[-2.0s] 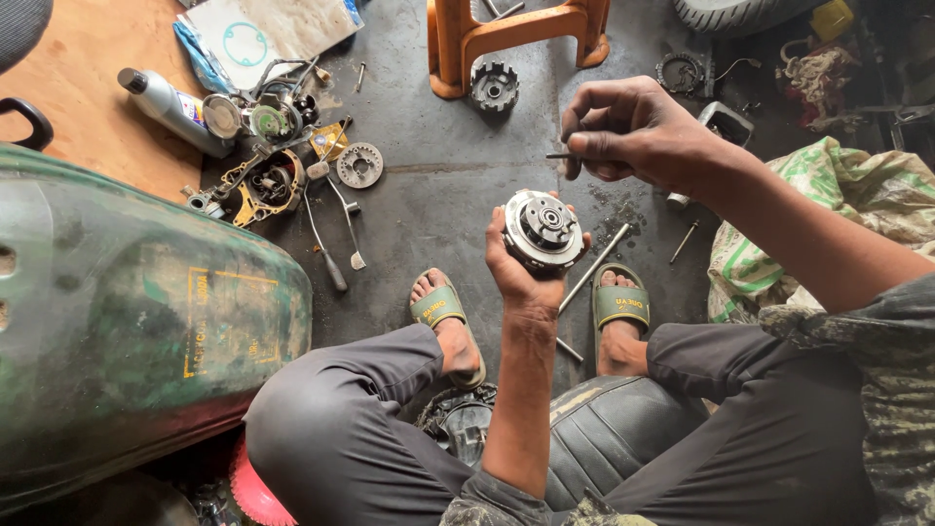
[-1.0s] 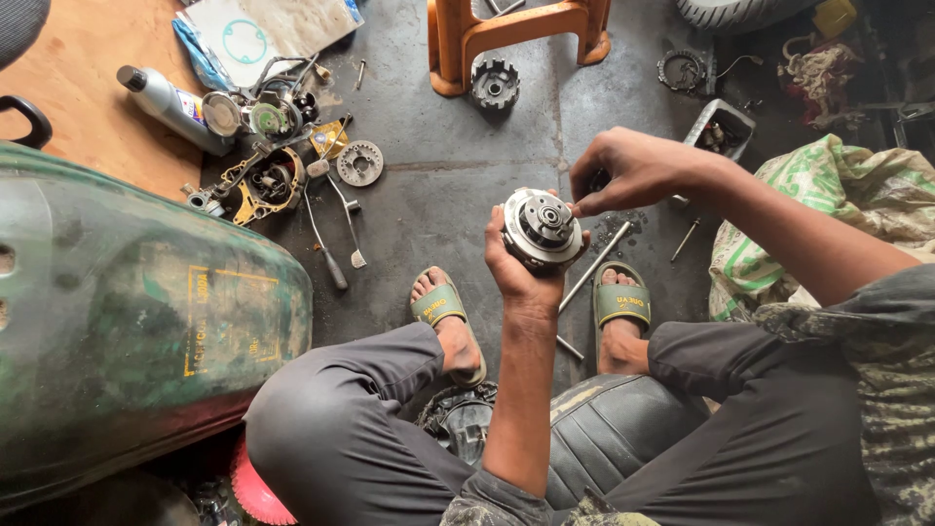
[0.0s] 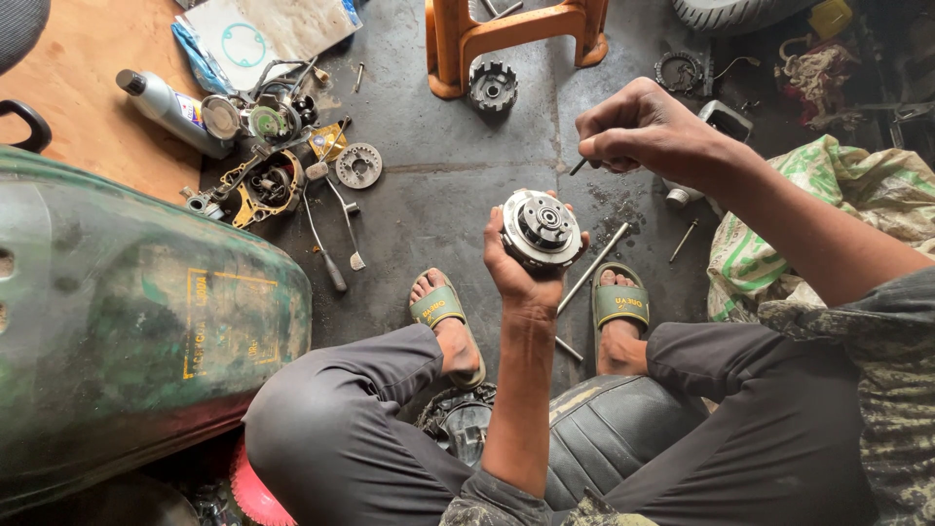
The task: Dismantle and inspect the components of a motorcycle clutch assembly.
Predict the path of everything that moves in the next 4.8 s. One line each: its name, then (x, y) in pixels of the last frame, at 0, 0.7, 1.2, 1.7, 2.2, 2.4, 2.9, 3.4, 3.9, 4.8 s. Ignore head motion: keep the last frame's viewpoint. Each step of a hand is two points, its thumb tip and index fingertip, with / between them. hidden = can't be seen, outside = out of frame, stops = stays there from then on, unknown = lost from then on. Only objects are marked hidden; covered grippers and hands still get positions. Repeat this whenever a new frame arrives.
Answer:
small dark steel bolt: (579, 165) (577, 152) (574, 155) (562, 160) (561, 167) (560, 166) (569, 151) (559, 212) (558, 224) (558, 185)
right hand: (581, 153)/(609, 169) (589, 133)/(604, 158) (581, 136)/(601, 164) (579, 159)/(580, 160) (580, 175)/(574, 163) (578, 178)/(575, 162) (584, 162)/(580, 146) (562, 216)/(564, 207) (564, 232)/(560, 217) (574, 196)/(569, 183)

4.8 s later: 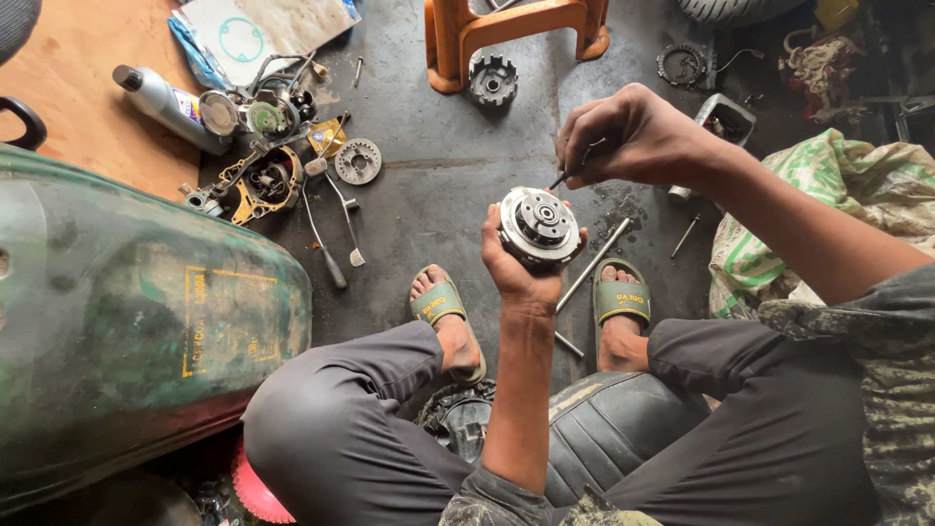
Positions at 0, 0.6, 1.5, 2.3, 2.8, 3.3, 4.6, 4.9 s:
round silver clutch assembly: (539, 226) (537, 228) (514, 230) (503, 222) (502, 219) (488, 217) (458, 248) (462, 250)
dark round lifter plate with holes: (544, 218) (543, 218) (518, 222) (507, 217) (507, 214) (496, 209) (482, 250) (484, 255)
small round ball bearing: (546, 213) (546, 214) (519, 221) (508, 216) (507, 213) (498, 209) (486, 250) (489, 255)
small dark steel bolt: (560, 180) (561, 172) hidden (563, 195) (551, 168) (530, 189) hidden hidden
small dark steel bolt: hidden hidden (509, 234) (497, 231) (497, 228) hidden (506, 246) (528, 245)
left hand: (488, 210)/(530, 189) (487, 211)/(528, 188) (458, 218)/(499, 181) (445, 216)/(488, 171) (445, 207)/(488, 167) (440, 209)/(466, 174) (444, 240)/(460, 179) (443, 241)/(467, 182)
right hand: (576, 190)/(570, 177) (576, 166)/(564, 154) (619, 207)/(621, 196) (569, 196)/(576, 189) (553, 174)/(553, 163) (549, 185)/(546, 165) (517, 254)/(521, 240) (547, 237)/(552, 264)

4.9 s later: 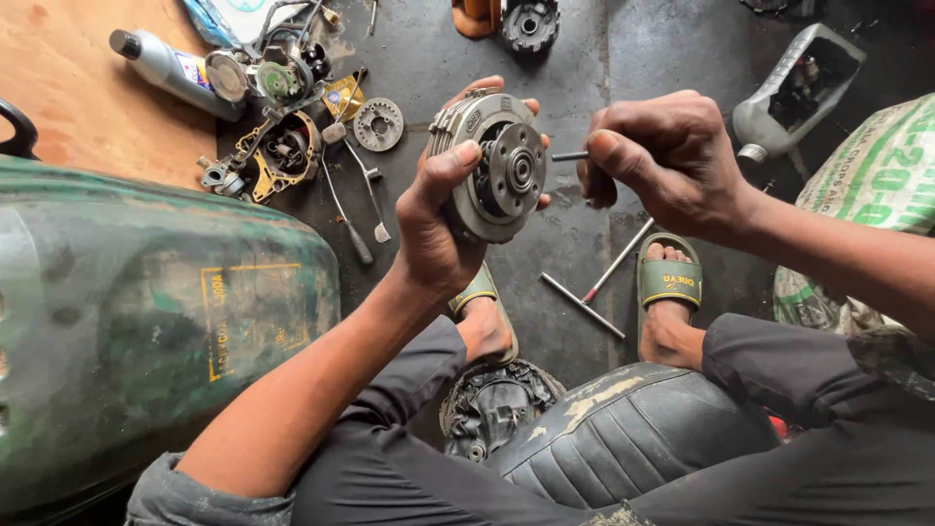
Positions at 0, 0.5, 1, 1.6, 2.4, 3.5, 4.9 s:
round silver clutch assembly: (489, 164) (484, 168) (483, 166) (472, 158) (485, 152) stops
dark round lifter plate with holes: (516, 169) (508, 170) (508, 169) (497, 160) (520, 143) (599, 95) (606, 97)
small round ball bearing: (522, 169) (514, 170) (512, 169) (502, 159) (526, 144) (601, 95) (604, 100)
small dark steel bolt: (570, 155) (587, 163) (573, 166) (618, 131) hidden hidden hidden
left hand: (466, 151)/(494, 79) (454, 150)/(488, 84) (454, 150)/(485, 83) (444, 142)/(475, 75) (468, 132)/(500, 116) (457, 122)/(485, 73) (467, 126)/(489, 73)
right hand: (595, 143)/(598, 179) (614, 138)/(624, 188) (574, 201)/(599, 183) (616, 131)/(620, 117) (515, 194)/(501, 84) (638, 75)/(577, 58) (620, 119)/(580, 70)

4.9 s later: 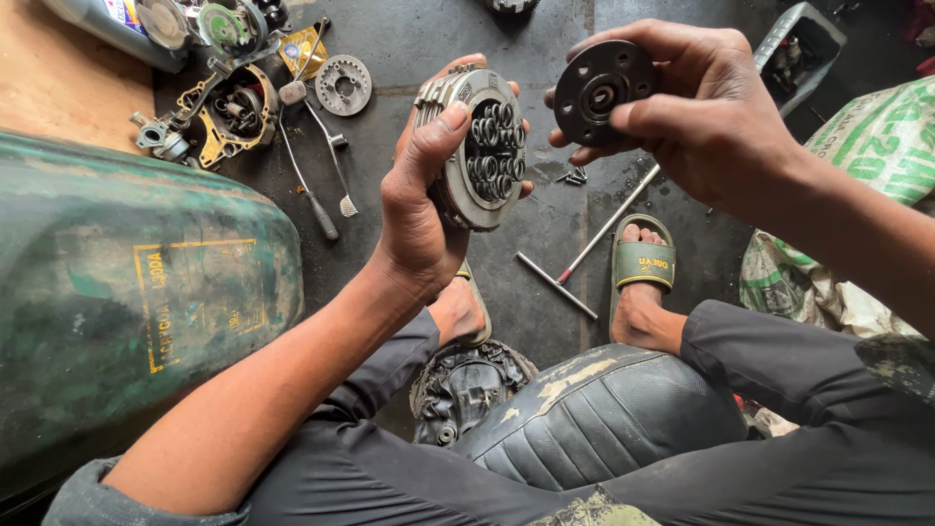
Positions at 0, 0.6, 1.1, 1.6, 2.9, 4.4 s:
dark round lifter plate with holes: (603, 94) (605, 93) (619, 122) (637, 126) (644, 141) (658, 118)
small round ball bearing: (602, 96) (602, 92) (604, 113) (615, 107) (606, 113) (617, 115)
right hand: (618, 119)/(577, 61) (604, 113)/(577, 65) (621, 111)/(601, 102) (639, 124)/(606, 108) (623, 139)/(598, 110) (644, 118)/(609, 110)

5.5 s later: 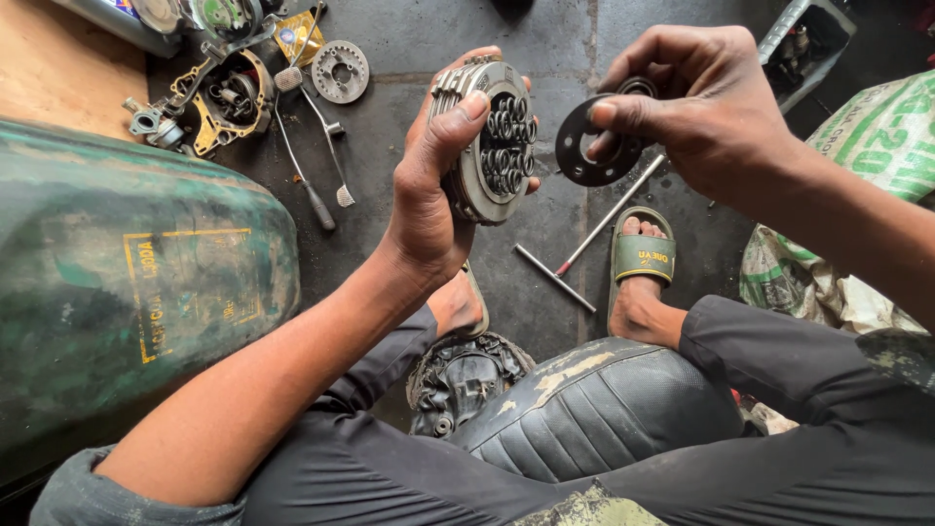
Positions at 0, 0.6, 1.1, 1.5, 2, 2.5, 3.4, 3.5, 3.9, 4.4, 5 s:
round silver clutch assembly: (485, 140) (544, 180) (507, 158) (502, 158) stops
dark round lifter plate with holes: (599, 140) (610, 95) (553, 63) (546, 63) stops
small round ball bearing: (636, 94) (661, 52) (670, 33) (653, 78) (650, 91) (654, 93) (644, 109) (648, 106) (640, 96) (661, 106) (695, 76)
left hand: (472, 108)/(494, 48) (530, 161)/(585, 105) (487, 133)/(541, 80) (482, 130)/(533, 80) stops
right hand: (605, 108)/(604, 93) (622, 59)/(619, 44) (659, 51)/(643, 7) (657, 77)/(631, 61) (670, 72)/(637, 79) (656, 103)/(629, 87) (657, 103)/(628, 104) (651, 105)/(623, 103) (666, 108)/(612, 69) (670, 109)/(635, 111) (694, 103)/(673, 38)

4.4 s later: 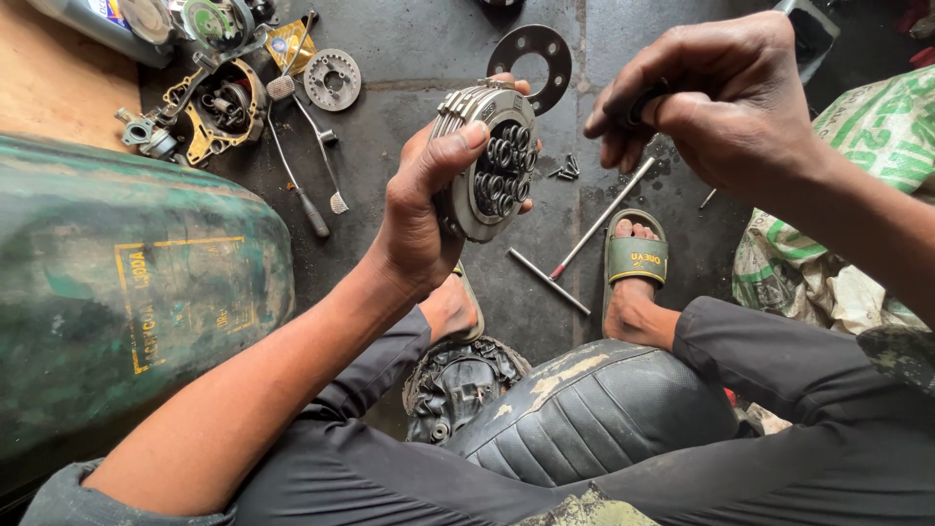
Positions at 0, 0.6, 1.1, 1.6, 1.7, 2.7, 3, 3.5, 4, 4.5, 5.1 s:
round silver clutch assembly: (486, 161) (486, 160) (486, 158) (492, 157) (507, 165) (503, 166) (505, 172) (508, 163) (516, 163) (511, 157) (524, 152)
dark round lifter plate with holes: (529, 70) (526, 68) (525, 68) (538, 63) (557, 73) (577, 87) (578, 103) (578, 89) (584, 90) (582, 62) (600, 73)
small round ball bearing: (646, 107) (678, 77) (654, 104) (596, 81) (588, 76) (591, 74) hidden hidden hidden (582, 68) (598, 82)
left hand: (469, 130)/(519, 86) (466, 129)/(516, 85) (466, 129)/(513, 83) (476, 134)/(526, 82) (494, 151)/(542, 88) (496, 153)/(529, 85) (501, 161)/(533, 95) (511, 170)/(533, 81) (540, 184)/(548, 80) (528, 173)/(540, 71) (556, 213)/(558, 89)
right hand: (655, 110)/(621, 112) (678, 104)/(656, 40) (658, 143)/(644, 104) (614, 95)/(606, 81) (588, 89)/(587, 61) (568, 95)/(568, 34) (566, 113)/(570, 86) (564, 100)/(580, 71) (577, 108)/(568, 80) (582, 85)/(591, 38) (598, 91)/(625, 3)

